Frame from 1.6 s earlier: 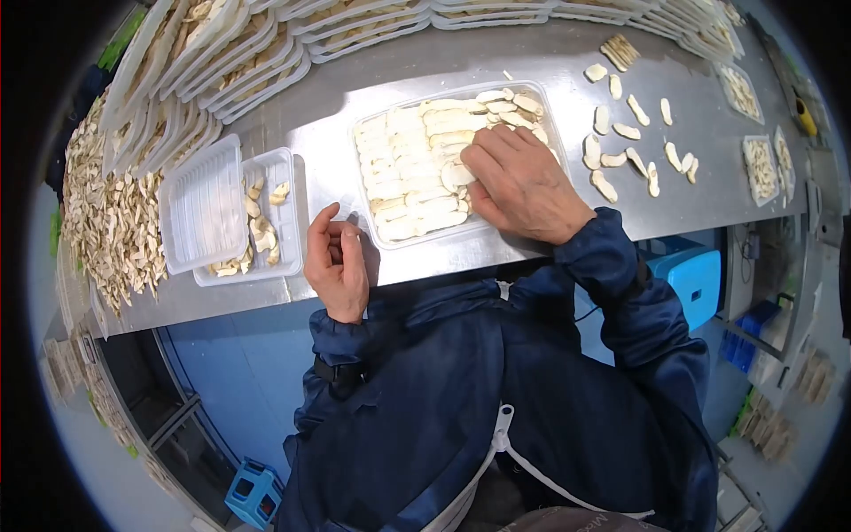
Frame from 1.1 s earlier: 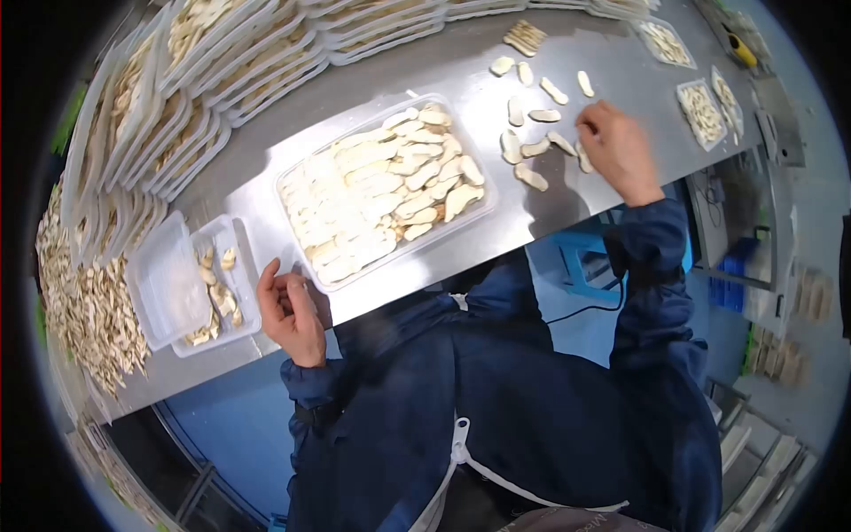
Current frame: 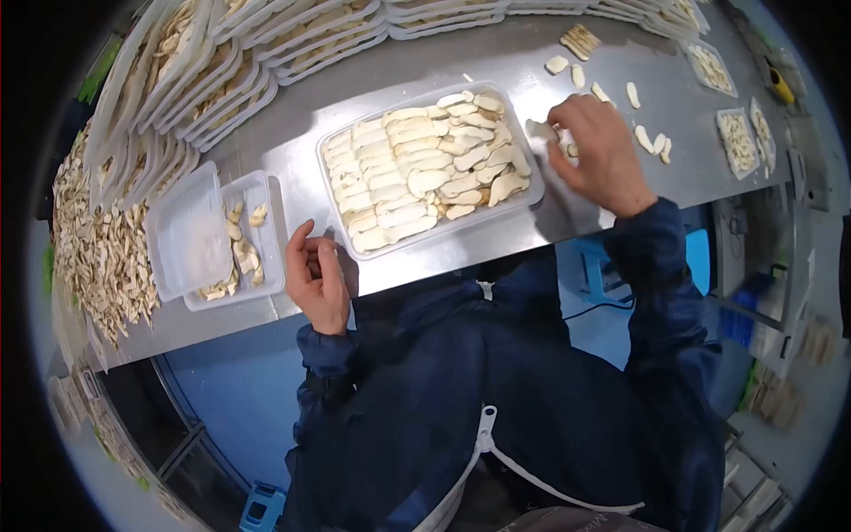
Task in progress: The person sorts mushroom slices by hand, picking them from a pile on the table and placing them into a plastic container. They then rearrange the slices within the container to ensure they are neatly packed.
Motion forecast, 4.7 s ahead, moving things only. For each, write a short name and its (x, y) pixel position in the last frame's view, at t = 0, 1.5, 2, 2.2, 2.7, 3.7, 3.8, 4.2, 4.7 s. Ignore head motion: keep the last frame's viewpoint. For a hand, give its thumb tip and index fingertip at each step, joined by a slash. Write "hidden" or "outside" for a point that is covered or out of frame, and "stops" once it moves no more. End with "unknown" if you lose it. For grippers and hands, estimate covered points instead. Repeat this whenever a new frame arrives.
oval white mushroom slice: (541, 130) (427, 195) (427, 195) (427, 195) (427, 195) hidden hidden hidden hidden
long pale mushroom slice: (605, 148) (605, 148) (605, 145) (606, 145) (613, 144) (437, 207) stops
right hand: (558, 147)/(558, 130) (646, 177)/(647, 171) (618, 157)/(624, 154) (616, 157)/(622, 153) (618, 156)/(625, 149) (462, 213)/(453, 195) (463, 213)/(453, 194) (658, 171)/(662, 168) (637, 179)/(639, 177)

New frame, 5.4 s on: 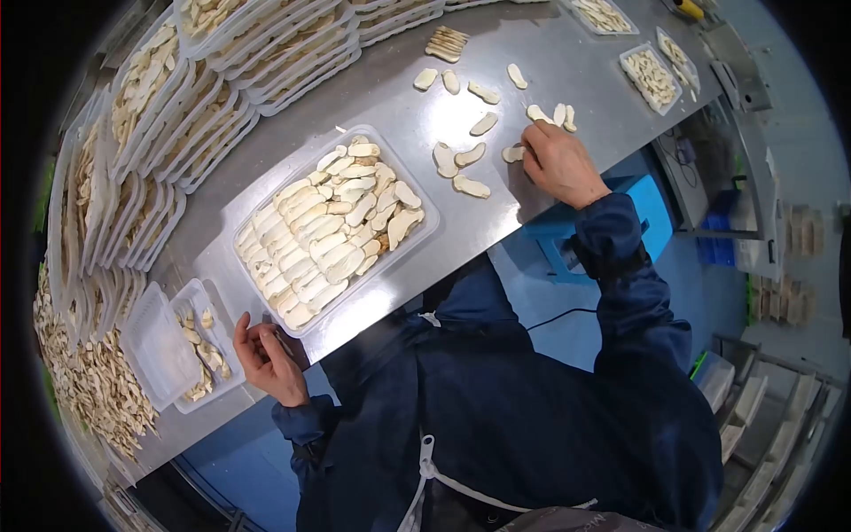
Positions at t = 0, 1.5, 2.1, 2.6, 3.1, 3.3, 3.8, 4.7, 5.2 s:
curved cream mushroom slice: (516, 153) (535, 149) (505, 159) (493, 159) (346, 277) (358, 260) (489, 184) (359, 272) (349, 276)
right hand: (530, 151)/(534, 146) (543, 155)/(539, 145) (520, 171)/(517, 147) (501, 172)/(501, 155) (368, 274)/(353, 264) (376, 262)/(366, 246) (499, 188)/(493, 176) (380, 273)/(363, 256) (367, 276)/(345, 259)

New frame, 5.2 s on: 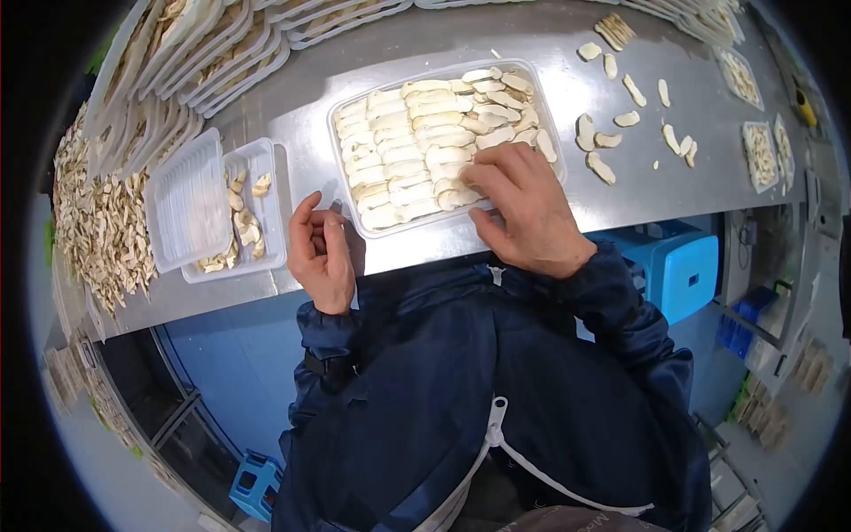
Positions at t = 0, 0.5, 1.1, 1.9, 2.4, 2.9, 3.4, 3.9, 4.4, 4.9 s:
oblong white mushroom slice: (664, 92) (664, 92) (664, 92) (662, 94) (664, 164) (661, 171) (524, 96) (461, 79) stops
right hand: (488, 206)/(477, 179) (590, 192)/(587, 171) (706, 177)/(711, 157) (675, 105)/(662, 82) (670, 174)/(679, 173) (672, 185)/(676, 176) (560, 111)/(560, 91) (484, 80)/(485, 69) (483, 81)/(483, 66) (630, 55)/(616, 34)

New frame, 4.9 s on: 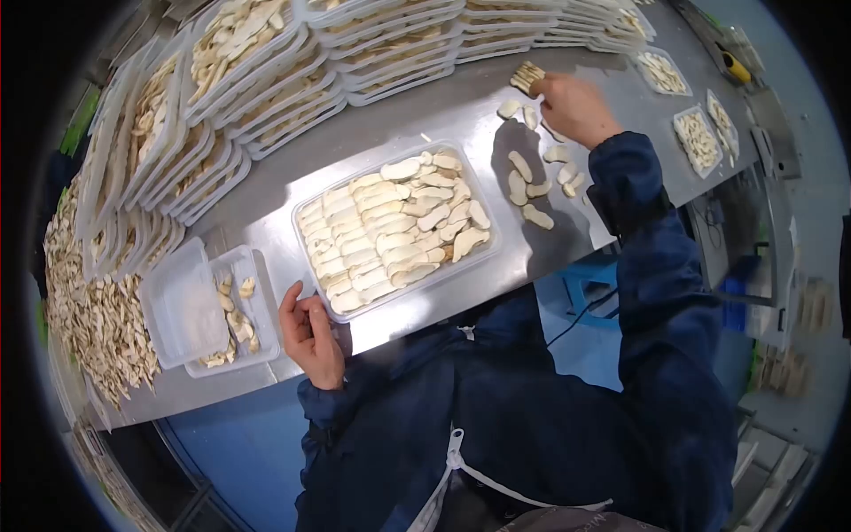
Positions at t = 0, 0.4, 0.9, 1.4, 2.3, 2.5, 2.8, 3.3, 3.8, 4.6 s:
slender white mushroom slice: (520, 165) (520, 165) (519, 160) (523, 157) (519, 154) (507, 152) (406, 180) (397, 179) (409, 177) (409, 177)
right hand: (541, 103)/(526, 86) (522, 124)/(508, 118) (528, 166)/(536, 161) (542, 164)/(542, 154) (533, 159)/(537, 152) (519, 158)/(521, 148) (429, 176)/(424, 167) (417, 178)/(415, 167) (576, 114)/(573, 105) (563, 128)/(558, 122)

